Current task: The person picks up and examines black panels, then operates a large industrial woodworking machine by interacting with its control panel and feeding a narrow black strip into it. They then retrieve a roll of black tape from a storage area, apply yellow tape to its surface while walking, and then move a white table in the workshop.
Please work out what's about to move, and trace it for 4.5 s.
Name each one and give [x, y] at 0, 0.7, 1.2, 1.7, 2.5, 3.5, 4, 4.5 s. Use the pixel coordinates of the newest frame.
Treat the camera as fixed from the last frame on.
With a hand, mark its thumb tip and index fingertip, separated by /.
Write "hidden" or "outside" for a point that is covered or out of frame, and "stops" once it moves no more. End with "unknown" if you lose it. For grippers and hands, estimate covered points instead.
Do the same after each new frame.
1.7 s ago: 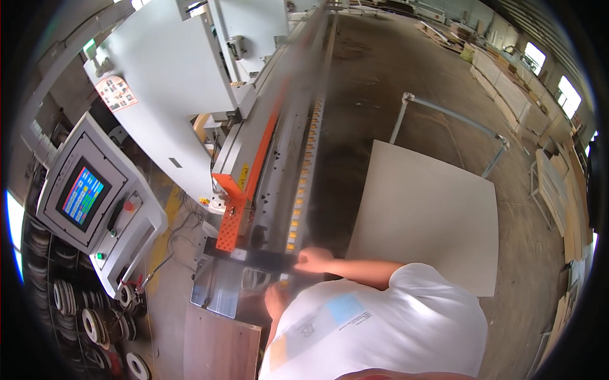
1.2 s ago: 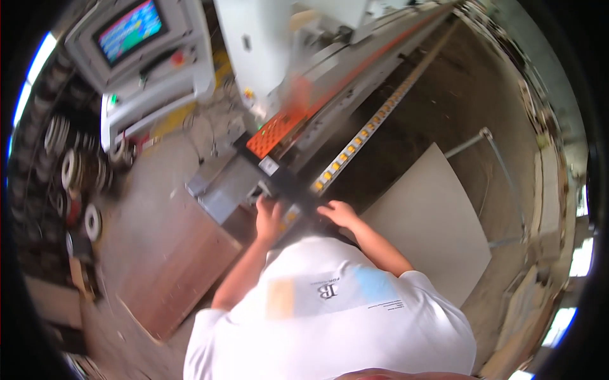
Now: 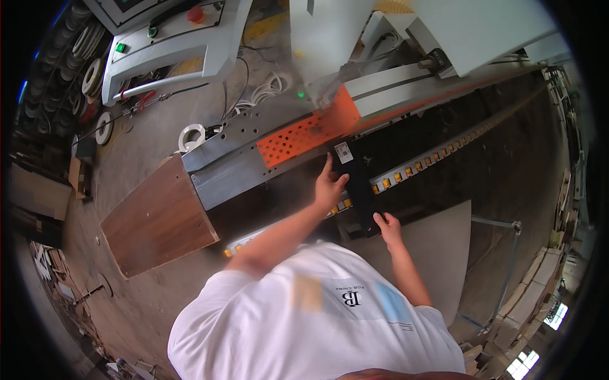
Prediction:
narrow black panel with white label: [358, 187] [558, 211] stops
left hand: [346, 176]/[328, 154] [321, 226]/[321, 221] [292, 233]/[294, 228] [293, 226]/[295, 223] [277, 258]/[279, 255] [275, 213]/[273, 216] [275, 221]/[274, 223] [276, 220]/[276, 221]
right hand: [375, 214]/[376, 222] [400, 211]/[401, 212] [327, 265]/[327, 265] [319, 284]/[317, 284] [321, 308]/[310, 306] [310, 302]/[305, 303] [312, 298]/[308, 298] [305, 296]/[305, 295]

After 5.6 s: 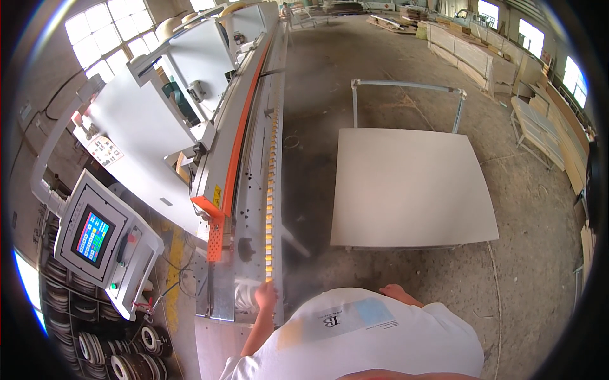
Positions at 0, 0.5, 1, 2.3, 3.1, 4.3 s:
left hand: [271, 282]/[275, 286] [272, 282]/[276, 285] [186, 266]/[187, 265] [199, 284]/[199, 278] outside outside
right hand: [379, 292]/[382, 294] [381, 292]/[383, 295] [370, 288]/[375, 291] [359, 289]/[363, 290] [320, 367]/[326, 366] outside

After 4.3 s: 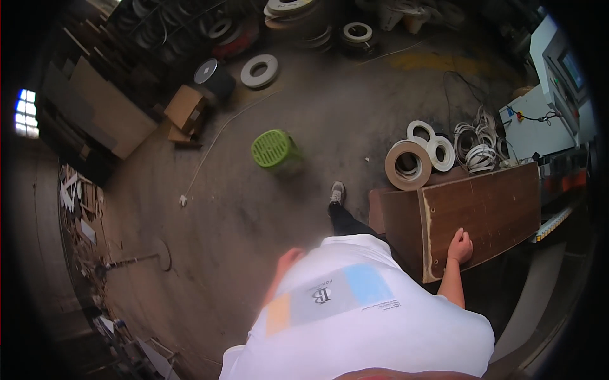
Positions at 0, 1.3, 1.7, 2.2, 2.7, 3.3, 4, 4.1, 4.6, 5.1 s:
black edge-banding tape roll: hidden hidden [555, 68] [555, 68] [555, 68] [555, 72] [554, 81] [553, 83] [557, 79] [558, 69]
left hand: [303, 252]/[304, 250] [349, 38]/[347, 41] [377, 28]/[376, 30] [442, 9]/[440, 10] [465, 11]/[463, 13] [492, 20]/[491, 21] [512, 33]/[510, 33] [513, 33]/[512, 32] [528, 42]/[527, 44] [536, 49]/[534, 50]
right hand: [462, 228]/[460, 238] [409, 111]/[408, 119] [469, 55]/[466, 61] [472, 65]/[471, 67] [520, 56]/[518, 60] [547, 67]/[552, 77] [554, 82]/[555, 90] [555, 86]/[557, 93] [561, 86]/[563, 94] [548, 63]/[551, 67]

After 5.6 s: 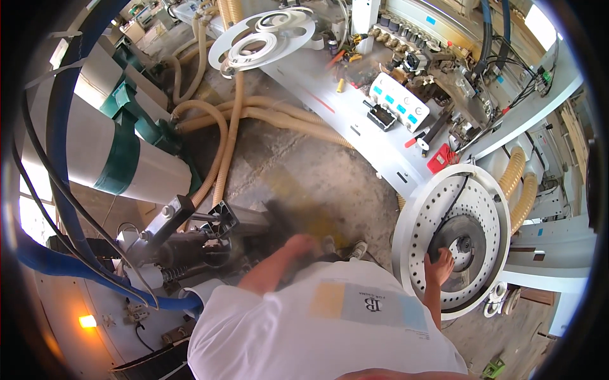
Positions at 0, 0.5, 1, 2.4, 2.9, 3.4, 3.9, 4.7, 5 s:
black edge-banding tape roll: [457, 252] [466, 248] [472, 247] [513, 262] [480, 170] [310, 128] [259, 150] [235, 136] [228, 133]
left hand: [314, 244]/[312, 244] [301, 255]/[301, 252] [301, 240]/[299, 239] [363, 236]/[361, 237] [467, 203]/[461, 179] [301, 147]/[304, 149] [257, 156]/[261, 164] [238, 148]/[244, 152] [232, 141]/[235, 149]
right hand: [429, 257]/[441, 250] [438, 240]/[455, 236] [440, 248]/[457, 245] [499, 282]/[504, 275] [441, 235]/[463, 205] [322, 161]/[321, 152] [286, 93]/[287, 96] [276, 50]/[278, 60] [275, 52]/[276, 55]

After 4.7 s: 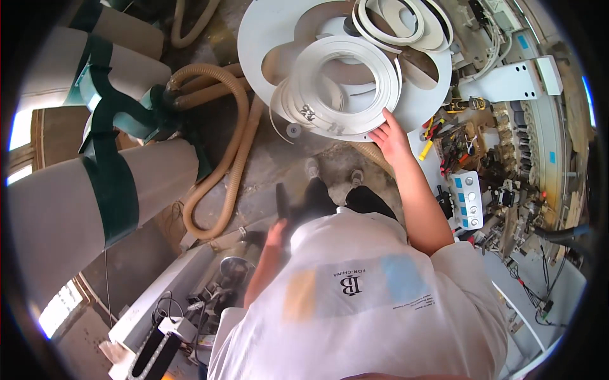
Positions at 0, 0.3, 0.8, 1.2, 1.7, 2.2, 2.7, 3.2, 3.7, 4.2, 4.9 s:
black edge-banding tape roll: [283, 215] [272, 206] [271, 203] [279, 199] [339, 223] [450, 191] [365, 71] [383, 83] stops
white edge-banding tape roll: [344, 85] [343, 84] [360, 82] [455, 153] [472, 271] [460, 287] [460, 266] [458, 262] [452, 267] [447, 268] [452, 296]
clear tape strip with black writing: [311, 116] [320, 121] [332, 125] [416, 187] [442, 279] [438, 288] [434, 267] [432, 256] [419, 260] [420, 261] [463, 168]
left hand: [283, 220]/[289, 219] [275, 208]/[276, 208] [274, 204]/[276, 205] [283, 200]/[283, 198] [337, 233]/[334, 218] [420, 238]/[428, 189] [372, 106]/[367, 72] [433, 261]/[444, 261] [426, 277]/[428, 278] [430, 272]/[429, 271] [462, 167]/[459, 171]
right hand: [386, 110]/[376, 113] [378, 100]/[376, 99] [390, 102]/[392, 102] [463, 182]/[462, 180] [466, 296]/[463, 294] [457, 309]/[453, 310] [457, 289]/[453, 289] [453, 282]/[450, 281] [446, 288]/[443, 288] [443, 289]/[440, 289] [447, 320]/[444, 319]

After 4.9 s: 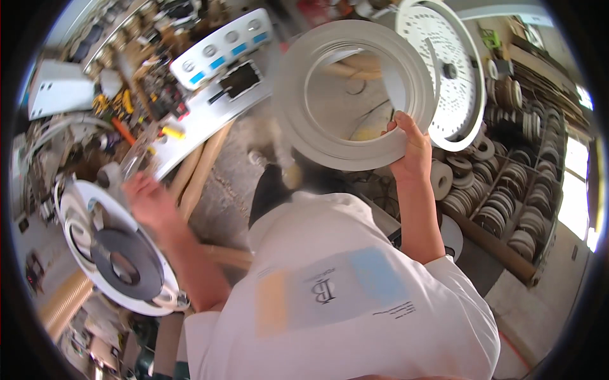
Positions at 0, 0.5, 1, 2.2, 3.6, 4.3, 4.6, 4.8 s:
white edge-banding tape roll: [353, 96] [482, 70] [452, 72] [448, 49] stops
clear tape strip with black writing: [139, 160] [227, 138] [300, 65] hidden hidden hidden hidden hidden
left hand: [134, 182]/[139, 184] [213, 135]/[218, 137] [293, 65]/[293, 65] [368, 11]/[361, 8] [259, 101]/[250, 100] [252, 105]/[248, 107] [240, 87]/[237, 87] [244, 70]/[240, 71]
right hand: [402, 115]/[402, 111] [481, 81]/[491, 84] [420, 86]/[430, 78] [403, 34]/[400, 29] outside outside outside outside

